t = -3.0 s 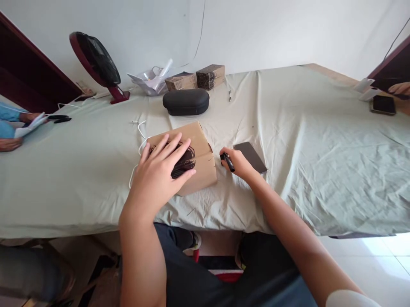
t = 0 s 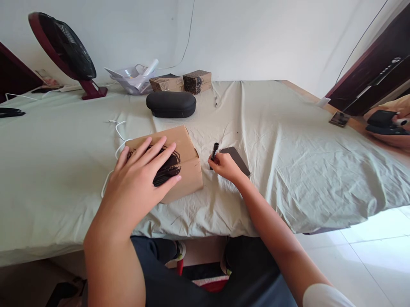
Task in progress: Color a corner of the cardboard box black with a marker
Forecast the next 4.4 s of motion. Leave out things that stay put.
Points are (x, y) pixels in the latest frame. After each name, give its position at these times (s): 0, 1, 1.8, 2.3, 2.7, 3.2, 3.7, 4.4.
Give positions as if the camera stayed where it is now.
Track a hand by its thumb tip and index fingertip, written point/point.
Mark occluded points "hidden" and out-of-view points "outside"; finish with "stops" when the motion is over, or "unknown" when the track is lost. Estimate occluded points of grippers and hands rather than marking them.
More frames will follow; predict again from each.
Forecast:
black marker: (214, 153) (211, 153) (214, 150) (213, 146) (215, 144) (213, 145) (215, 145) (223, 146)
black marker cap: (211, 165) (210, 165) (209, 165) (217, 162) (217, 159) (219, 161) stops
right hand: (209, 161)/(215, 165) (207, 160)/(216, 164) (208, 153)/(209, 156) (214, 145)/(213, 155) (214, 146)/(209, 148) (211, 147)/(212, 155) (213, 149)/(209, 145) (221, 137)/(217, 149)

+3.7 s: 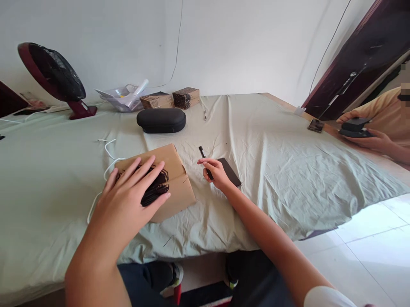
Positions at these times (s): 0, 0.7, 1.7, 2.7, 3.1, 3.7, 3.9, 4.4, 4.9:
black marker: (204, 158) (211, 159) (213, 173) (201, 163) (202, 163) (205, 164) (206, 168) (207, 172) (199, 163)
black marker cap: (210, 176) (210, 177) (210, 189) hidden hidden hidden hidden hidden hidden
left hand: (163, 187)/(162, 162) (163, 187)/(161, 163) (168, 189)/(167, 159) (141, 194)/(132, 160) (139, 196)/(125, 160) (142, 195)/(124, 158) (144, 195)/(122, 158) (147, 194)/(116, 157) (131, 209)/(110, 165)
right hand: (202, 162)/(199, 158) (208, 151)/(206, 162) (210, 163)/(210, 171) (198, 164)/(201, 169) (199, 164)/(201, 168) (202, 157)/(208, 170) (203, 158)/(208, 172) (203, 164)/(208, 177) (197, 165)/(198, 170)

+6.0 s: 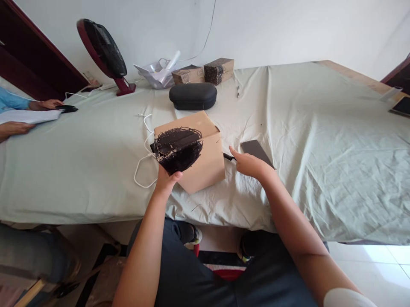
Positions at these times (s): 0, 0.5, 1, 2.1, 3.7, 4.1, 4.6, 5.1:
cardboard box with a blackened corner: (190, 152) (187, 153) (189, 145) (194, 147) (190, 139) (190, 147) (198, 151) (198, 155)
black marker: hidden (247, 140) (239, 149) (244, 153) hidden (248, 147) (245, 148) (249, 153)
left hand: (179, 173)/(172, 148) (155, 157)/(174, 153) (162, 158)/(162, 143) (175, 163)/(160, 146) (162, 167)/(154, 148) (167, 159)/(165, 151) (184, 178)/(163, 147) (170, 162)/(161, 142)
right hand: (240, 165)/(229, 147) (233, 138)/(243, 136) (222, 158)/(233, 141) (223, 154)/(231, 136) unknown

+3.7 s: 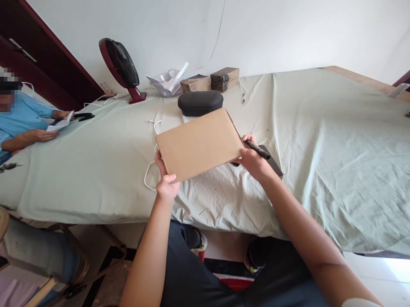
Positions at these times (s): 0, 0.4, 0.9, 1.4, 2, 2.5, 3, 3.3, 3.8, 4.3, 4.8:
cardboard box with a blackened corner: (199, 144) (199, 151) (206, 155) (207, 159) (210, 146) (211, 152) (217, 151) (209, 149) (205, 145) (220, 142) (207, 151)
black marker: hidden (255, 151) (252, 152) (257, 157) (260, 149) (258, 152) (269, 148) (268, 145) (263, 147) (268, 150) (255, 153)
left hand: (172, 170)/(165, 152) (177, 163)/(174, 155) (193, 181)/(173, 151) (180, 165)/(172, 146) (194, 178)/(185, 157) (191, 168)/(176, 147) (198, 174)/(183, 147) (183, 167)/(185, 155) (186, 180)/(186, 163) (219, 198)/(168, 153) (208, 191)/(154, 152)

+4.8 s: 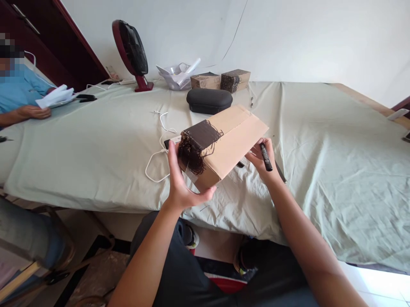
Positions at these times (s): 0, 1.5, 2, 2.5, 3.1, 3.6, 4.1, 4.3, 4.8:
cardboard box with a blackened corner: (219, 148) (213, 158) (216, 202) (217, 186) (224, 183) (226, 163) (207, 158) (208, 158) (222, 167)
black marker: (265, 156) (272, 177) (258, 168) (250, 167) (264, 159) (263, 180) (269, 182) (264, 200) (284, 224)
left hand: (218, 188)/(171, 141) (169, 150)/(182, 145) (182, 149)/(190, 154) unknown
right hand: (244, 154)/(258, 146) (257, 188)/(266, 161) (240, 178)/(233, 167) (231, 167)/(235, 159) (249, 153)/(238, 158) (244, 176)/(247, 150) (260, 171)/(255, 158) (248, 193)/(246, 186) (255, 207)/(253, 202)

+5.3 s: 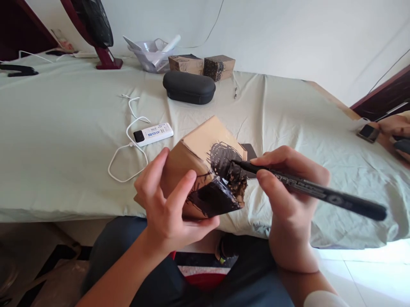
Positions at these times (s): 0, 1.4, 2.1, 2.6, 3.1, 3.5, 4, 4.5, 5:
cardboard box with a blackened corner: (199, 169) (191, 154) (180, 138) (183, 138) stops
black marker: (307, 188) hidden (228, 161) (226, 202) (250, 205) (250, 203) (247, 201) (222, 181) (217, 205)
black marker cap: hidden hidden (221, 155) (201, 188) (196, 179) (211, 188) (215, 185) (216, 186) (218, 186)
left hand: (221, 215)/(198, 180) (199, 187)/(137, 147) (187, 167)/(152, 133) (205, 202)/(197, 178) (194, 178)/(196, 177) (208, 183)/(212, 185) (218, 190)/(219, 176) (227, 205)/(224, 182) (220, 198)/(224, 197)

